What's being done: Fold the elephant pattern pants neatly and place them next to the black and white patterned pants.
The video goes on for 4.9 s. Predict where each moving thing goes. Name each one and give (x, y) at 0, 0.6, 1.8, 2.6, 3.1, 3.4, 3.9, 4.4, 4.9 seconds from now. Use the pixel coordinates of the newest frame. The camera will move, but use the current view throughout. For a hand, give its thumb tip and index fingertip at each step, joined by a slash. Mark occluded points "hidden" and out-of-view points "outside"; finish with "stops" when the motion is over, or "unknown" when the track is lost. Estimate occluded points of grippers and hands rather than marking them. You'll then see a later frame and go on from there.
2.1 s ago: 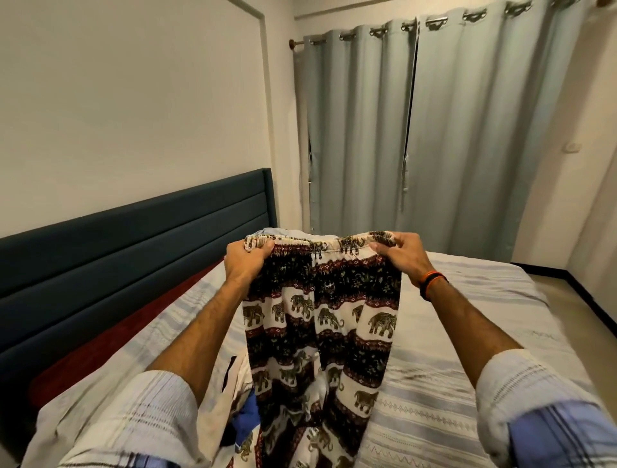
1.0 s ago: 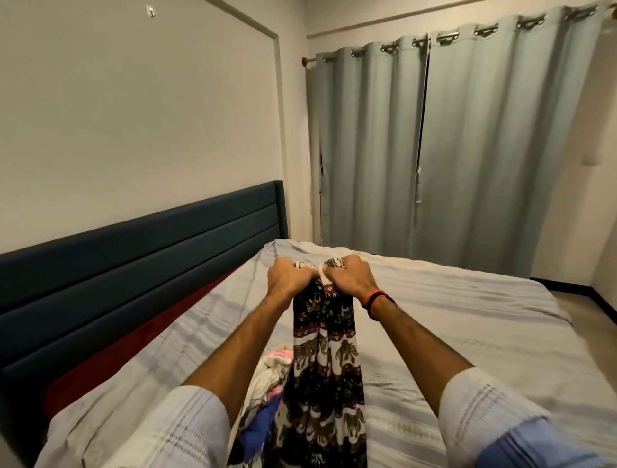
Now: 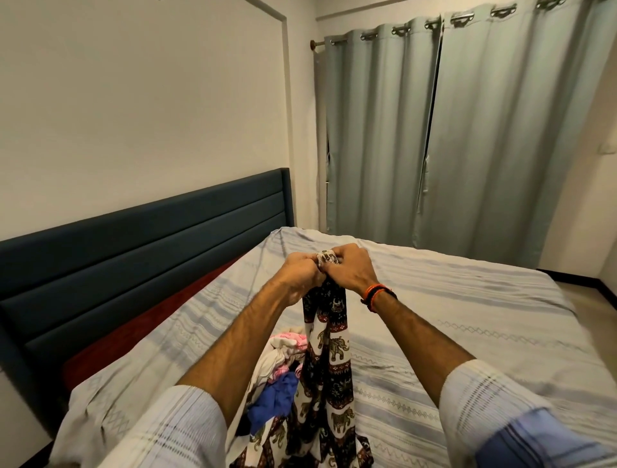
elephant pattern pants: (326, 371) (334, 355) (335, 310) (345, 313) (354, 319) (366, 320) (397, 331) (469, 361) (521, 392)
left hand: (316, 284)/(332, 272) (319, 259)/(318, 265) (315, 178)/(316, 176) (325, 183)/(327, 183) (337, 192)/(337, 192) (356, 190)/(357, 190) (404, 192)/(407, 193) (464, 167)/(462, 168) (494, 181)/(490, 183)
right hand: (324, 263)/(323, 264) (349, 237)/(344, 231) (376, 175)/(373, 176) (391, 170)/(391, 176) (403, 186)/(400, 189) (426, 183)/(423, 188) (494, 188)/(487, 195) (593, 157)/(586, 167) outside

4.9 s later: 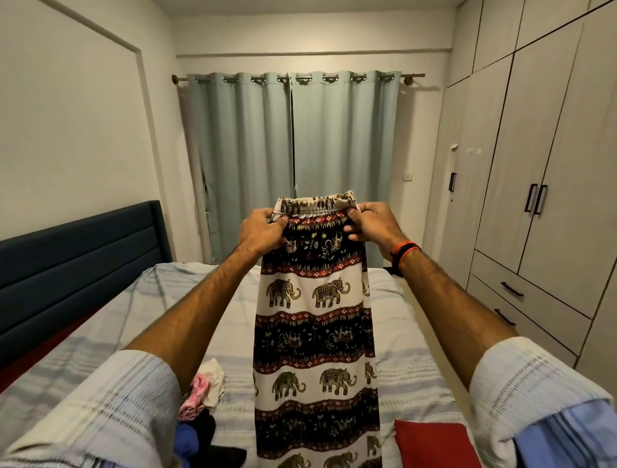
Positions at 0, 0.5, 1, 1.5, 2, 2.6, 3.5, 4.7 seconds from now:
elephant pattern pants: (314, 347) (311, 329) (304, 259) (305, 262) (309, 430) outside outside (312, 432)
left hand: (285, 214)/(285, 215) (290, 234)/(290, 237) (287, 187)/(287, 188) (283, 233)/(284, 234) (284, 457)/(283, 459) outside outside outside/(297, 466)
right hand: (349, 208)/(347, 214) (337, 232)/(337, 236) (328, 187)/(327, 189) (334, 232)/(333, 234) (349, 452)/(357, 463) outside outside outside

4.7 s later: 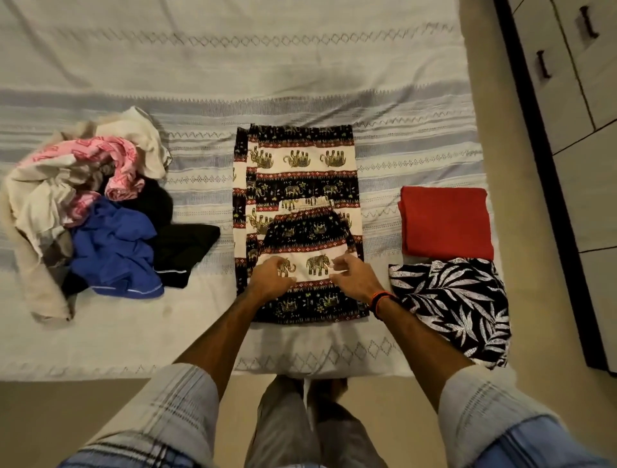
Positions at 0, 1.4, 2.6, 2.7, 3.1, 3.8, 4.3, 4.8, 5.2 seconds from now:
elephant pattern pants: (301, 227) (301, 267) (305, 258) (303, 251) (301, 234) (299, 237) (298, 239) (299, 242) (323, 261)
left hand: (295, 279)/(283, 259) (262, 356)/(276, 339) (261, 267)/(267, 255) (258, 250)/(266, 240) (258, 203)/(264, 196) (266, 247)/(234, 235) (277, 239)/(261, 241) (271, 238)/(262, 235) (294, 252)/(283, 247)
right hand: (330, 277)/(333, 265) (359, 342)/(347, 338) (367, 252)/(355, 249) (363, 237)/(352, 234) (354, 194)/(347, 190) (337, 243)/(358, 227) (318, 236)/(337, 236) (331, 233)/(344, 221) (361, 249)/(372, 235)

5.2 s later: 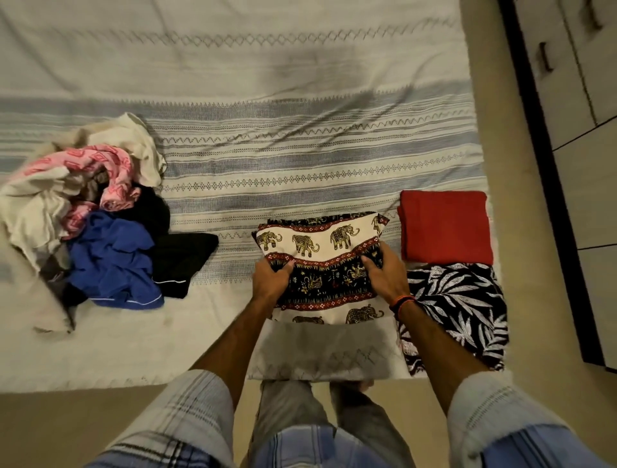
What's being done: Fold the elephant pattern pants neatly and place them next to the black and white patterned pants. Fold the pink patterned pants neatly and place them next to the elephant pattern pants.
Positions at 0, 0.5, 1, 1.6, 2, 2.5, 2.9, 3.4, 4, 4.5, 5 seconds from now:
elephant pattern pants: (323, 270) (411, 314) (476, 335) (460, 326) (456, 323) (476, 332) (470, 338) (470, 338) hidden hidden hidden
cream garment: (37, 207) (37, 207) (37, 207) (37, 207) (37, 207) (37, 207) (37, 207) (37, 207) (37, 207) (37, 207) (57, 218)
left hand: (293, 262)/(282, 256) (383, 307)/(367, 296) (450, 324)/(427, 311) (433, 349)/(414, 319) (445, 359)/(430, 323) (457, 359)/(434, 325) (392, 370)/(360, 335) (183, 395)/(162, 369) (20, 326)/(13, 322) outside (0, 241)/(7, 237)
right hand: (361, 257)/(373, 243) (457, 302)/(467, 282) (530, 329)/(530, 313) (507, 349)/(502, 322) (483, 357)/(478, 325) (494, 349)/(491, 324) (434, 360)/(433, 334) (235, 366)/(239, 337) (94, 282)/(101, 268) (32, 227)/(44, 219) (25, 198)/(31, 194)

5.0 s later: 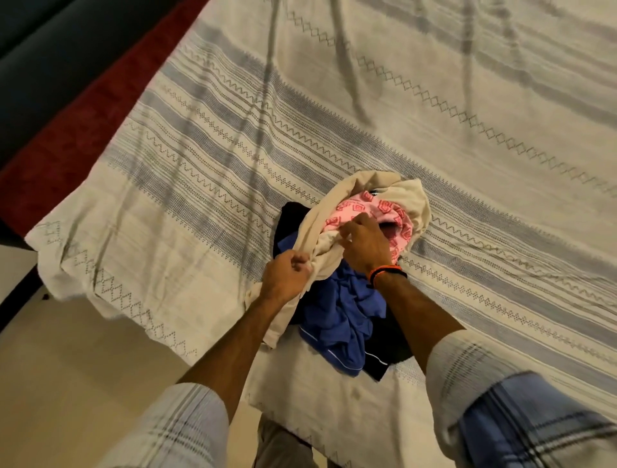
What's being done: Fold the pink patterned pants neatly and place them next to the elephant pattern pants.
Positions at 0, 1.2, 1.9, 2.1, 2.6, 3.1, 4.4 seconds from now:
pink patterned pants: (376, 212) (320, 225) (338, 204) (351, 189) (357, 195) (374, 271) (471, 359)
cream garment: (323, 246) (423, 285) (416, 348) stops
left hand: (306, 266)/(306, 261) (296, 228)/(319, 250) (382, 276)/(384, 283) (344, 217)/(368, 239) (440, 262)/(430, 226) (478, 421)/(458, 370) unknown
right hand: (345, 240)/(345, 234) (500, 219)/(494, 219) (410, 192)/(379, 192) (416, 213)/(386, 194) (472, 336)/(448, 275) (511, 320)/(523, 334) unknown

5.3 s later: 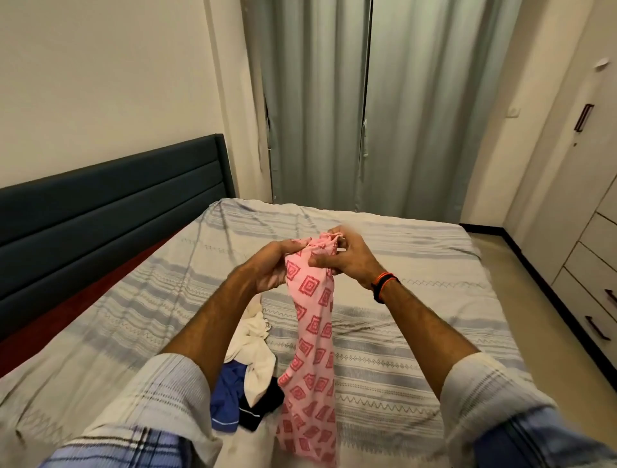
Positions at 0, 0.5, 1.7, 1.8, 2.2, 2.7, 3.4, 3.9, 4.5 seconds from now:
pink patterned pants: (311, 343) (312, 304) (308, 285) (308, 287) (309, 293) (311, 313) (301, 284) (296, 303) (315, 300)
left hand: (305, 247)/(314, 249) (291, 231)/(287, 232) (271, 194)/(265, 196) (280, 206)/(275, 209) (269, 210)/(276, 213) (311, 222)/(307, 229) (298, 228)/(279, 221) (301, 213)/(292, 224) (307, 222)/(297, 235)
right hand: (311, 264)/(324, 244) (330, 232)/(340, 227) (354, 207)/(372, 208) (359, 209)/(374, 212) (366, 214)/(356, 211) (317, 223)/(319, 229) (321, 215)/(309, 200) (340, 214)/(347, 224) (357, 230)/(358, 235)

